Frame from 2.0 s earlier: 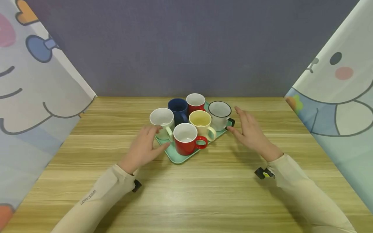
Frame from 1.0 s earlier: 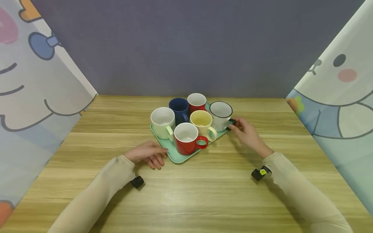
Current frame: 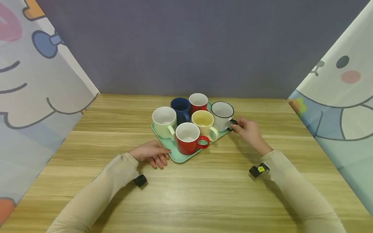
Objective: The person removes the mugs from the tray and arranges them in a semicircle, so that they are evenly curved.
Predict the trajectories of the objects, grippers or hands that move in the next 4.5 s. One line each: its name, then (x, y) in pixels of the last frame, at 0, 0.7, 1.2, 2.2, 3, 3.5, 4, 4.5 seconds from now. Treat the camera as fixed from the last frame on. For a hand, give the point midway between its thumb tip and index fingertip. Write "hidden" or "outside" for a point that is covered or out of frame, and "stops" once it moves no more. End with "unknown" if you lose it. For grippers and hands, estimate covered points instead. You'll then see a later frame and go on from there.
white mug with black rim and handle: (222, 115) (225, 110) (235, 105) (239, 107) stops
right hand: (234, 126) (238, 119) (249, 113) (252, 113) (251, 116) (251, 116) (252, 116) (254, 119)

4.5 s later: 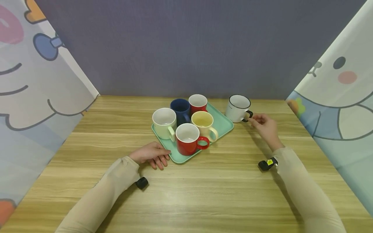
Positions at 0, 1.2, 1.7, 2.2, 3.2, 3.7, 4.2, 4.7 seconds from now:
yellow mug: (202, 124) (202, 124) (202, 124) (202, 124) (203, 124) (205, 124) (212, 120) (221, 111)
right hand: (253, 119) (227, 131) (216, 135) (212, 135) (213, 135) (217, 134) (227, 127) (237, 117)

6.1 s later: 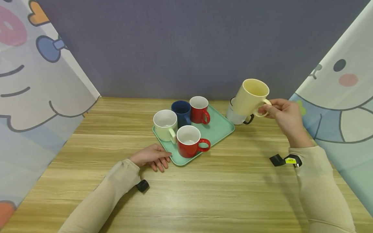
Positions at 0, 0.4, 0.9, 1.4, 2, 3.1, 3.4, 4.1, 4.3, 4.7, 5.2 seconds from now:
yellow mug: (250, 98) (261, 95) (267, 94) (271, 97) (270, 102) (262, 110) (259, 111) (257, 108) stops
right hand: (265, 105) (276, 102) (282, 101) (285, 103) (281, 109) (271, 117) (268, 116) (265, 114) stops

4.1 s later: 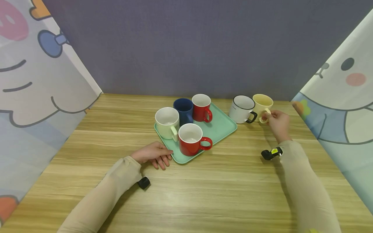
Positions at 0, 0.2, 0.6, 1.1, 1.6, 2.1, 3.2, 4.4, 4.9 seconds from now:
right hand: (269, 113) (268, 113) (268, 113) (267, 112) (268, 110) (270, 107) (228, 118) (205, 144) (205, 145)

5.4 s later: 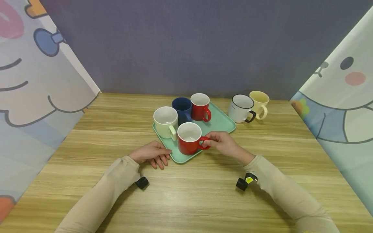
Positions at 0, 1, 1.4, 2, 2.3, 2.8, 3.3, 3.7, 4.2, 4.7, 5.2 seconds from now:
wide red mug with white interior: (189, 138) (205, 129) (220, 119) (239, 109) (253, 104) (269, 101) (281, 101) (286, 102) (286, 106) (281, 111) (278, 113)
right hand: (204, 145) (221, 135) (238, 126) (257, 117) (271, 111) (288, 107) (301, 108) (304, 108) (302, 113) (296, 117) (292, 119)

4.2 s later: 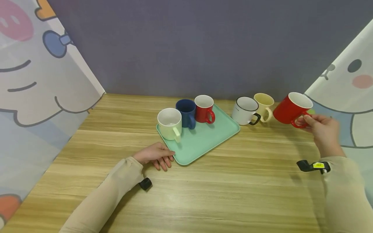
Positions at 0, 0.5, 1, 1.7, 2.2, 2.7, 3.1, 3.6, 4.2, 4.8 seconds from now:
wide red mug with white interior: (292, 108) (287, 113) (284, 115) stops
right hand: (309, 116) (302, 120) (298, 121) (295, 121) (294, 122) (297, 122) (306, 117) (293, 113) (260, 115) (230, 119)

